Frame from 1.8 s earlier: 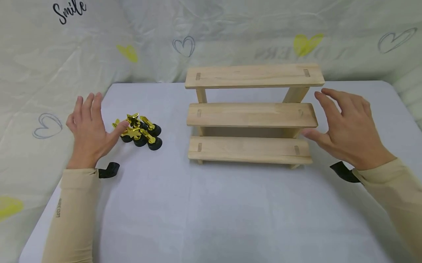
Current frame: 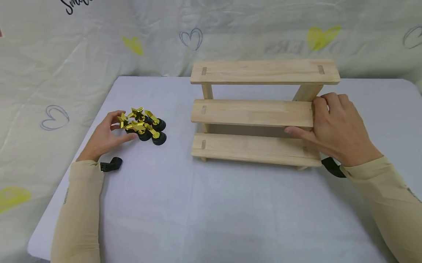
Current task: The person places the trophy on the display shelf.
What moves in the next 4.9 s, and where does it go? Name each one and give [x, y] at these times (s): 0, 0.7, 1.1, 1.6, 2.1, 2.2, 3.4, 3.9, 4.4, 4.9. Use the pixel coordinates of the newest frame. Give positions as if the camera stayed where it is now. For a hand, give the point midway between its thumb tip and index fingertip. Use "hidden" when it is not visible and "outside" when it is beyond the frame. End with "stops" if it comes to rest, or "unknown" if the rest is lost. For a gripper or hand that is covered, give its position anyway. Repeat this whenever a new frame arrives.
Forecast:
gold star trophy with black base: [126, 123] [126, 124] [124, 123] [123, 123] [120, 118] [120, 118] [112, 114] [112, 109] [118, 108] [130, 108]
left hand: [135, 124] [134, 127] [132, 126] [131, 127] [127, 124] [126, 124] [119, 118] [120, 110] [127, 109] [138, 111]

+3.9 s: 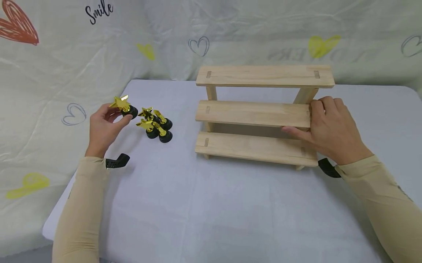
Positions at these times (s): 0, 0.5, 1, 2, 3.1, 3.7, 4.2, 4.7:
gold star trophy with black base: [125, 107] [131, 106] [141, 106] [168, 110] [207, 122] [234, 128] [259, 137] [276, 144]
left hand: [132, 109] [138, 108] [148, 110] [173, 115] [212, 128] [238, 133] [263, 141] [281, 149]

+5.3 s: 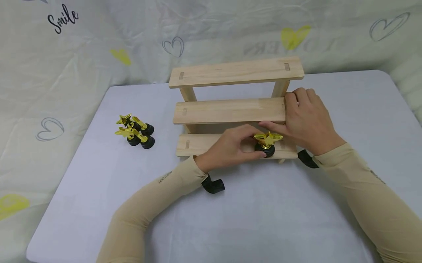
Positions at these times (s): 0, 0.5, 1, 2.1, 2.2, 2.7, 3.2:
left hand: [271, 148] [276, 148] [280, 148] [279, 147] [279, 147] [266, 144] [221, 137]

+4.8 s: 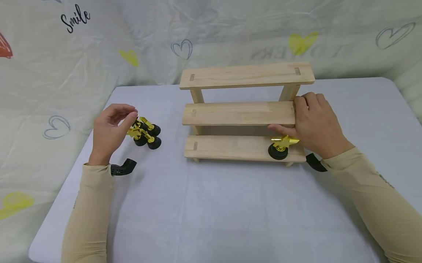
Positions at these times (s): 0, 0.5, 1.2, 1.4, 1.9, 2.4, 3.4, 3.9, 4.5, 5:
gold star trophy with black base: hidden [138, 122] [138, 122] [138, 122] [137, 121] [135, 122] [131, 120] [129, 119] [127, 117] [127, 115]
left hand: [139, 112] [132, 111] [135, 115] [136, 117] [140, 121] [136, 124] [136, 123] [136, 121] [135, 118] [134, 118]

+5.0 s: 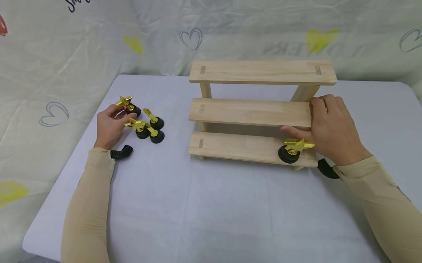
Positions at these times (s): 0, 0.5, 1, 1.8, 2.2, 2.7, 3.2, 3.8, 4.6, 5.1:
gold star trophy with black base: [129, 106] [130, 106] [130, 105] [121, 101] [122, 100] [122, 95] [136, 97] [145, 101] [162, 104] [175, 110]
left hand: [137, 110] [137, 109] [137, 108] [129, 104] [129, 103] [131, 98] [143, 100] [153, 104] [169, 109] [181, 114]

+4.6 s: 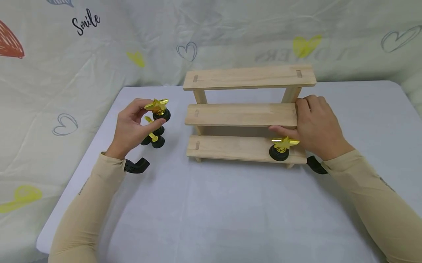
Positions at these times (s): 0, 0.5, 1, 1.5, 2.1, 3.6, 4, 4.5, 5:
gold star trophy with black base: [160, 110] [171, 115] [184, 121] [194, 129] [200, 139] [206, 143] stops
left hand: [166, 114] [177, 119] [189, 126] [199, 133] [205, 143] [210, 147] [210, 146] [211, 146] [201, 145]

